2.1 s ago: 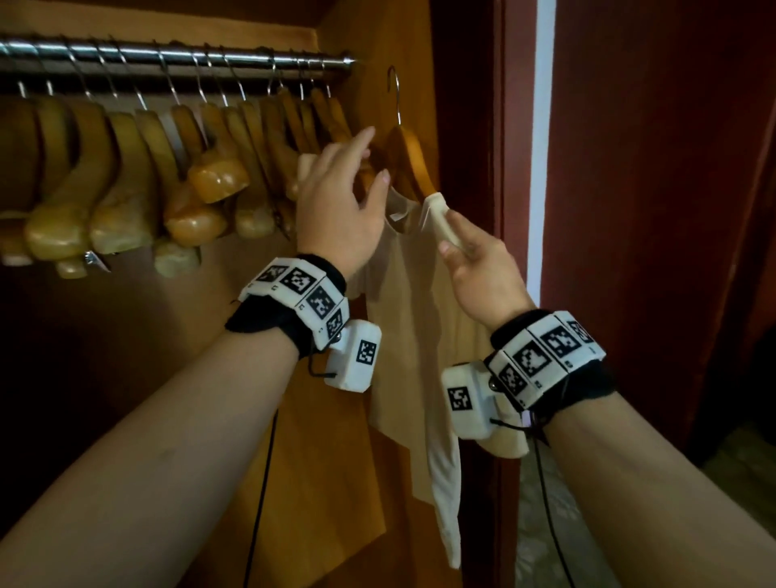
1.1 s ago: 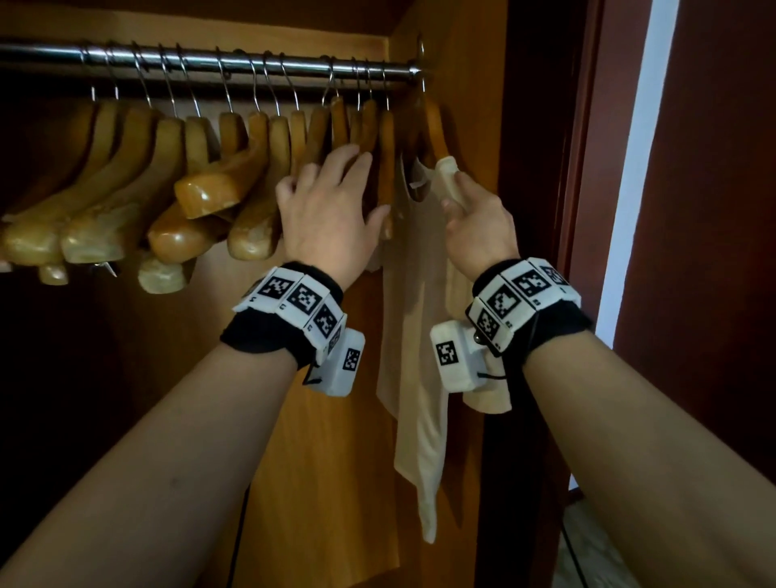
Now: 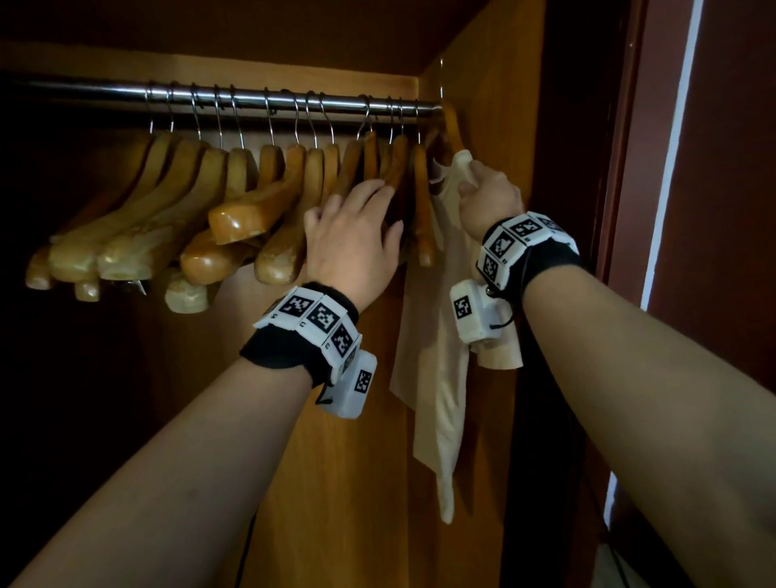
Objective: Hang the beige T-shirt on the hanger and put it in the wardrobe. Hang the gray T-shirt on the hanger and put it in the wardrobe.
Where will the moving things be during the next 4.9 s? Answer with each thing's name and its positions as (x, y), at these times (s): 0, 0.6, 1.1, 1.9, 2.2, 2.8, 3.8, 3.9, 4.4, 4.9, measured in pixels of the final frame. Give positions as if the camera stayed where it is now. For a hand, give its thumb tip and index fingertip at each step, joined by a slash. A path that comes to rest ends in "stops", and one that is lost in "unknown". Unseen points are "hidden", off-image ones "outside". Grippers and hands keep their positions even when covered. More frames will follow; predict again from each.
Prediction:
beige T-shirt: (440, 309) (441, 329) (434, 336) (426, 356) (426, 356) (426, 356) (426, 356) (426, 356) (426, 356) hidden
wooden hanger: (451, 124) (447, 138) (444, 162) (443, 164) (443, 164) (443, 164) (443, 164) (443, 164) hidden hidden
wooden hanger with crossbar: (421, 179) (421, 179) (421, 179) (417, 172) (416, 167) (457, 137) (647, 238) outside hidden hidden
left hand: (395, 220)/(385, 185) (395, 221)/(386, 190) (392, 225)/(384, 184) (391, 226)/(390, 177) (394, 215)/(390, 177) (401, 223)/(392, 234) (672, 260)/(557, 188) outside/(611, 209) unknown
right hand: (466, 183)/(470, 164) (474, 184)/(471, 172) (461, 207)/(465, 205) (424, 221)/(434, 208) (416, 209)/(423, 197) (462, 197)/(480, 164) (772, 432)/(762, 355) outside unknown

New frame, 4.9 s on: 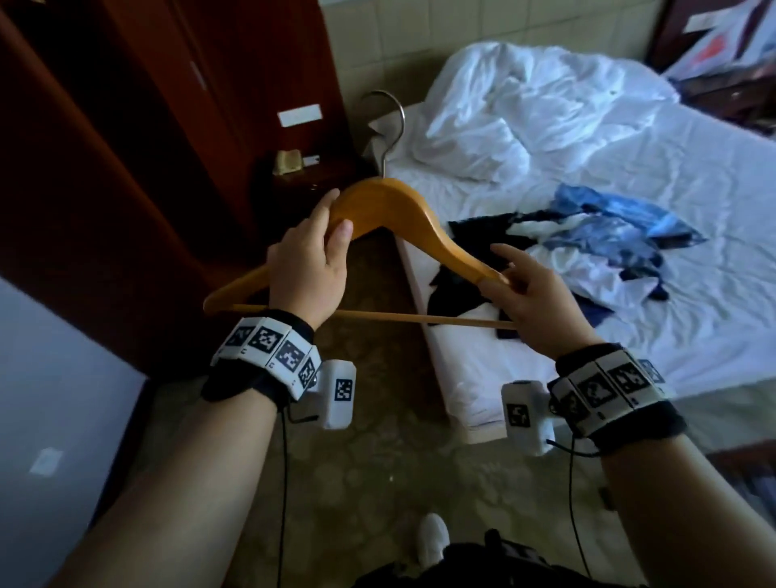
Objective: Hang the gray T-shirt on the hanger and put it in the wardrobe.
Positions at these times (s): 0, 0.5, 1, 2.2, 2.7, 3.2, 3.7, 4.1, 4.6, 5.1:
wooden hanger with crossbar: (383, 209) (514, 193) (628, 186) (684, 131) (678, 124) (653, 156) (632, 203) (630, 205) stops
left hand: (345, 220)/(335, 190) (485, 198)/(482, 179) (613, 186)/(603, 170) (670, 140)/(664, 125) (658, 137)/(639, 132) (588, 193)/(570, 194) (589, 233)/(568, 231) (595, 238)/(572, 236) (600, 237)/(588, 241) (591, 232)/(588, 237)
right hand: (482, 280)/(486, 246) (561, 243)/(567, 216) (653, 213)/(667, 184) (692, 124)/(690, 113) (671, 124)/(667, 117) (646, 166)/(644, 166) (628, 212)/(627, 211) (629, 209)/(627, 212) (625, 209)/(621, 215) (625, 210)/(620, 218)

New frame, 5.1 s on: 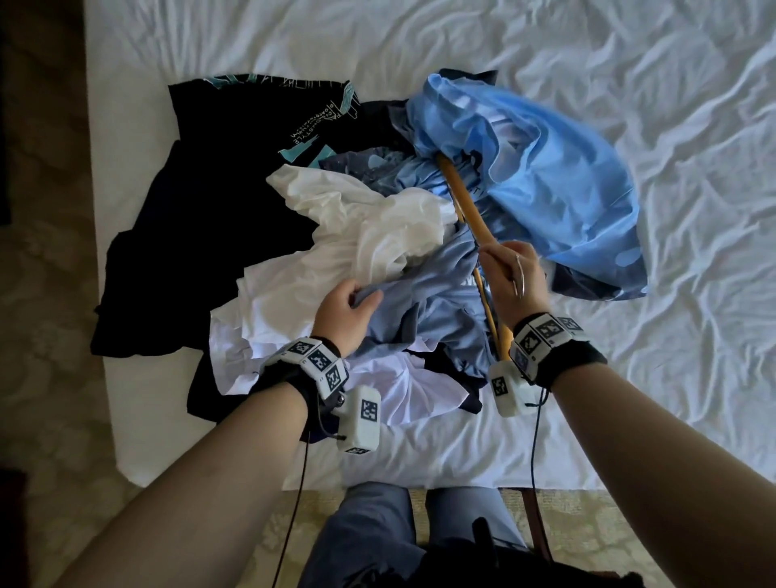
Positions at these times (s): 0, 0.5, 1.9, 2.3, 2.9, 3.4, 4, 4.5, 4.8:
left hand: (379, 294)/(366, 304) (390, 259)/(406, 243) unknown
right hand: (480, 256)/(474, 254) (480, 279)/(469, 279) unknown

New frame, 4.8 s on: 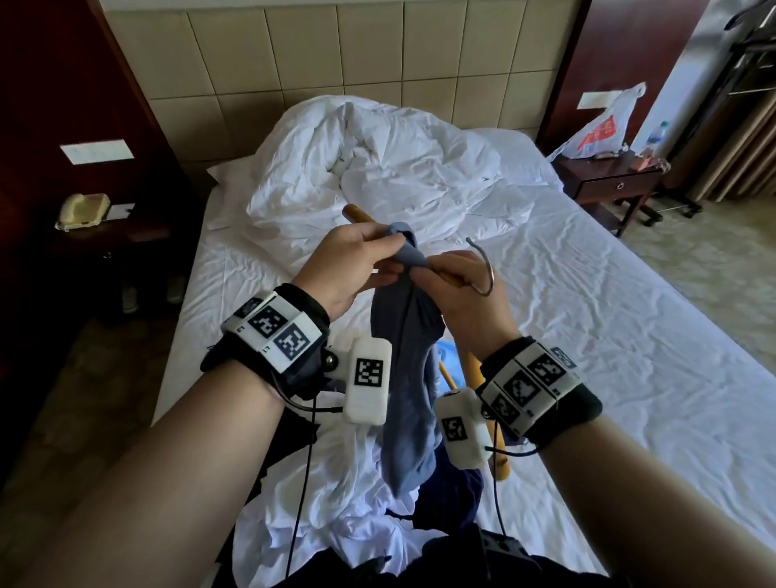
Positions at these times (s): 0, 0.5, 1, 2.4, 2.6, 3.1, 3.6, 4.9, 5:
wooden hanger with crossbar: (446, 279) (468, 309) (492, 266) (517, 312) (517, 307) (501, 285) (531, 295) (457, 304) (452, 295)
gray printed T-shirt: (406, 352) (415, 339) (416, 352) (446, 382) (445, 376) (450, 361) (442, 364) (416, 373) (414, 371)
left hand: (402, 236)/(411, 239) (463, 310)/(458, 305) (403, 274)/(411, 289) (399, 345)/(409, 343) (372, 335)/(387, 335) (420, 343)/(417, 334) (359, 305)/(370, 306) (405, 225)/(412, 217) (410, 228)/(415, 222)
right hand: (414, 271)/(415, 289) (458, 259)/(451, 254) (468, 259)/(467, 254) (491, 293)/(486, 293) (496, 287)/(489, 289) (482, 263)/(476, 259) (518, 276)/(516, 278) (415, 301)/(428, 299) (410, 289)/(421, 291)

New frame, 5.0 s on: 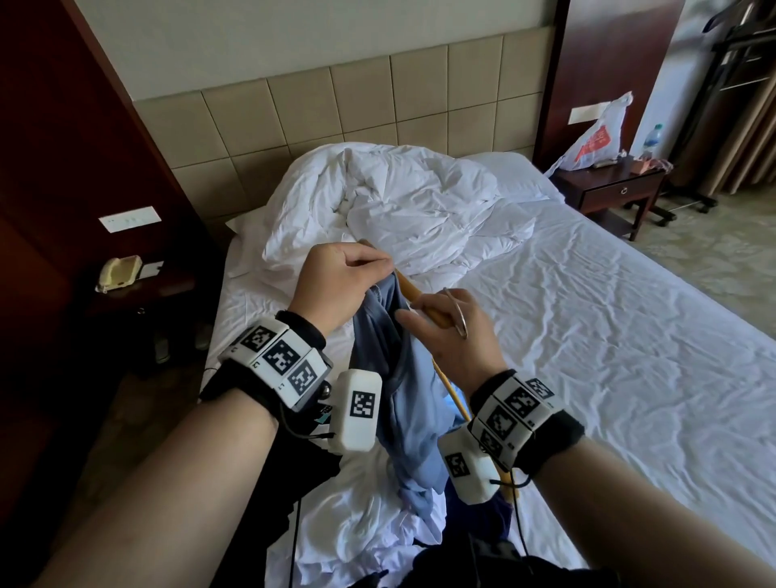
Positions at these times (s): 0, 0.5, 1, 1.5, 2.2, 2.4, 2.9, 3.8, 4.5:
wooden hanger with crossbar: (434, 315) (438, 312) (449, 314) (475, 231) (426, 264) (422, 298) (459, 246) (514, 275) (487, 231)
gray printed T-shirt: (406, 388) (405, 385) (401, 383) (401, 376) (311, 388) (308, 403) (367, 407) (424, 402) (396, 402)
left hand: (390, 260)/(393, 254) (383, 260)/(387, 254) (338, 258)/(343, 250) (308, 267)/(312, 268) (178, 225)/(187, 227) (179, 261)/(187, 261) (264, 298)/(278, 278) (321, 296)/(342, 284) (330, 282)/(361, 252)
right hand: (396, 313)/(406, 315) (425, 326)/(417, 312) (438, 319)/(433, 325) (455, 239)/(447, 236) (417, 276)/(405, 272) (415, 303)/(408, 307) (460, 255)/(436, 237) (501, 286)/(494, 270) (473, 227)/(475, 218)

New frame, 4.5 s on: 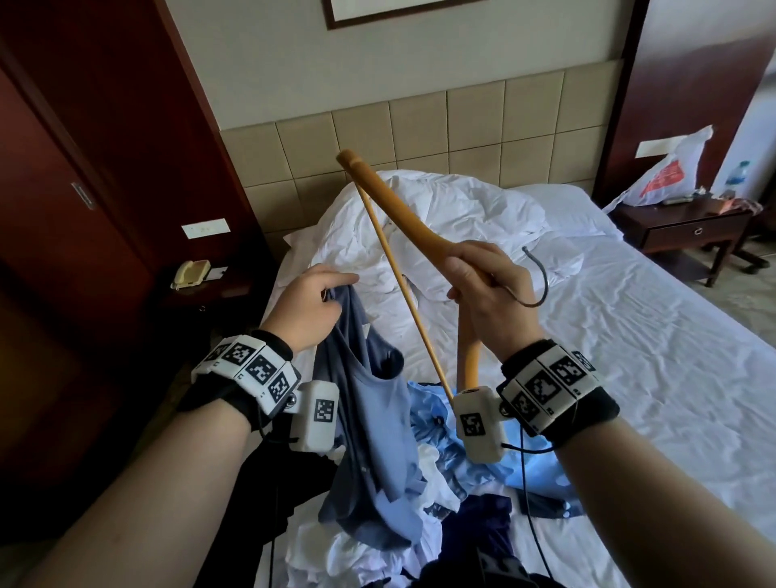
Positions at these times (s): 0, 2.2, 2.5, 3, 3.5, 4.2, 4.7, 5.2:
wooden hanger with crossbar: (455, 267) (422, 255) (444, 291) (468, 333) (459, 343) (467, 341) (425, 312) (401, 271)
gray printed T-shirt: (370, 418) (361, 387) (382, 402) (403, 421) (400, 423) (399, 421) (414, 408) (407, 414)
left hand: (323, 300)/(357, 275) (261, 247)/(279, 219) (280, 271)/(298, 247) (300, 290)/(319, 268) (284, 281)/(297, 281) (290, 281)/(310, 268) (338, 273)/(341, 260) (369, 303)/(367, 284)
right hand: (444, 261)/(441, 253) (438, 218)/(414, 233) (444, 265)/(431, 267) (475, 314)/(458, 310) (460, 329)/(449, 323) (468, 328)/(460, 320) (416, 305)/(433, 309) (370, 255)/(380, 261)

